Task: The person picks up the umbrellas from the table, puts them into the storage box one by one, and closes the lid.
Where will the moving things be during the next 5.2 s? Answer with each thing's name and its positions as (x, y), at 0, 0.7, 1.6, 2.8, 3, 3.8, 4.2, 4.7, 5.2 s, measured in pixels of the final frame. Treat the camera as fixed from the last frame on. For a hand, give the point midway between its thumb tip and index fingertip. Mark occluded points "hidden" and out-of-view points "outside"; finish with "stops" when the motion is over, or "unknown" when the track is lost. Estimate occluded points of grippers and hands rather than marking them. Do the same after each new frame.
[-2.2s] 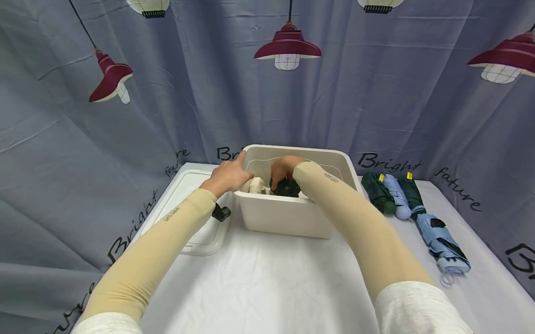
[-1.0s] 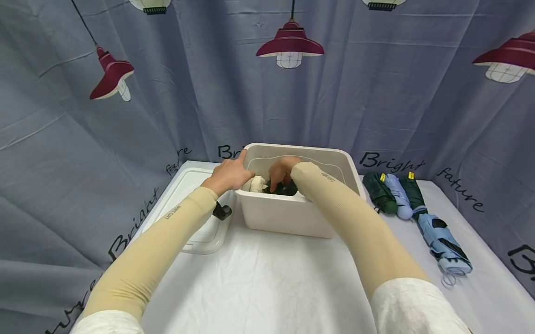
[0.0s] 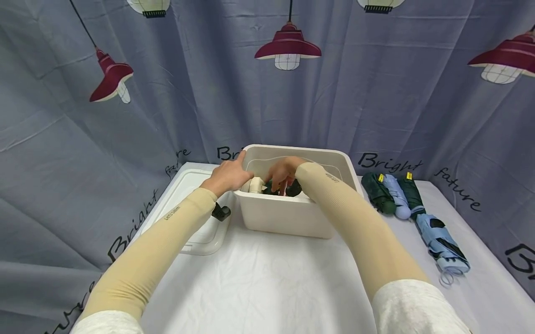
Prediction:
right hand: (274, 187) (278, 185) (285, 179) (316, 184) (323, 184) (350, 177) (367, 179) (390, 190) (415, 200)

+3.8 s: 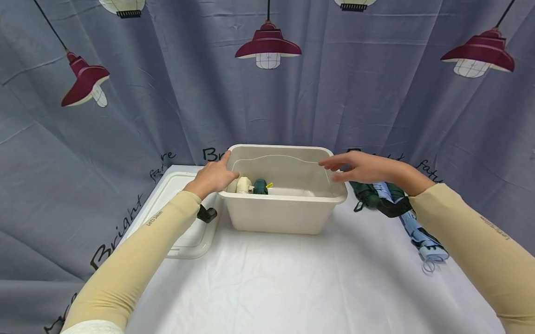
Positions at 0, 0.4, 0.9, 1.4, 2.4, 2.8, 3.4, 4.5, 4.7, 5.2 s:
right hand: (332, 173) (348, 174) (371, 184) (395, 193) (413, 204) (416, 207) (417, 213) stops

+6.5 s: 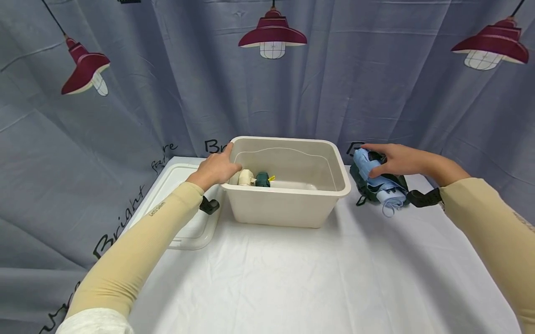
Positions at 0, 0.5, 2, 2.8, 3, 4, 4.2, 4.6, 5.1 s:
light blue and black folded umbrella: (377, 179) (360, 163) (298, 169) (287, 179) (286, 181) (279, 183) stops
right hand: (371, 160) (352, 144) (290, 157) (284, 177) (283, 180) (280, 182) (279, 183) (281, 186) (283, 187)

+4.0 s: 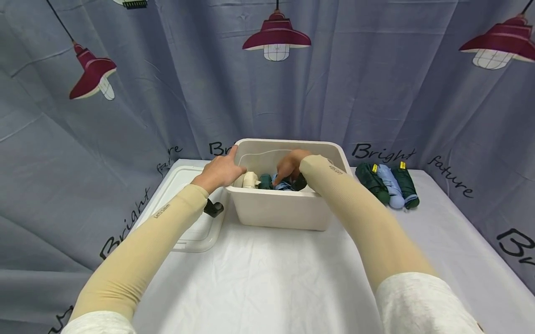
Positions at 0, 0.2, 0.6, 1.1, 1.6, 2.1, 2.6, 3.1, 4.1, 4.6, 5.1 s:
right hand: (285, 184) (284, 185) (285, 188) (288, 189) (285, 182) (286, 179) (294, 173) (311, 165) (363, 151) (384, 155) (397, 164)

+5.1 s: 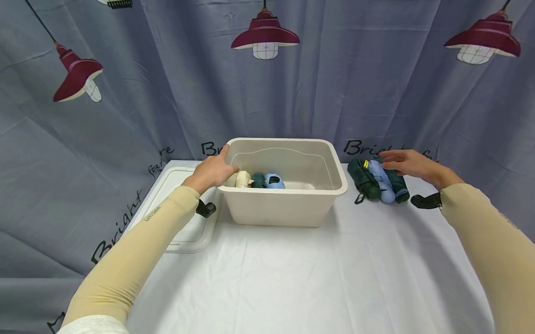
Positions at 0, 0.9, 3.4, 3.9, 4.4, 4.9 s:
dark green folded umbrella: (397, 183) (397, 183) hidden (403, 190) (407, 188) (412, 187)
right hand: (387, 160) (401, 172) unknown

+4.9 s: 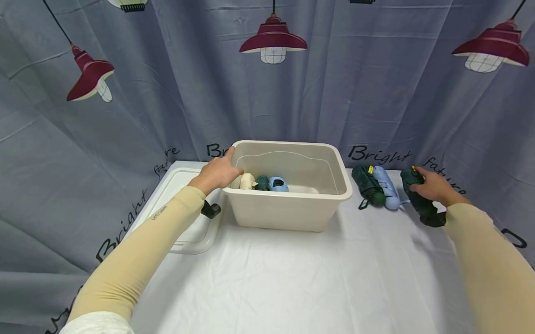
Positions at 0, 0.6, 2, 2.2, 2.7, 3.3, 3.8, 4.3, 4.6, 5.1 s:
dark green folded umbrella: (418, 193) (416, 184) (373, 165) (367, 161) (352, 157) (335, 162) (321, 165) (310, 171) (305, 175) (302, 183)
right hand: (422, 176) (419, 167) (369, 147) (365, 143) (353, 140) (331, 144) (317, 151) (305, 160) (300, 168) (300, 181)

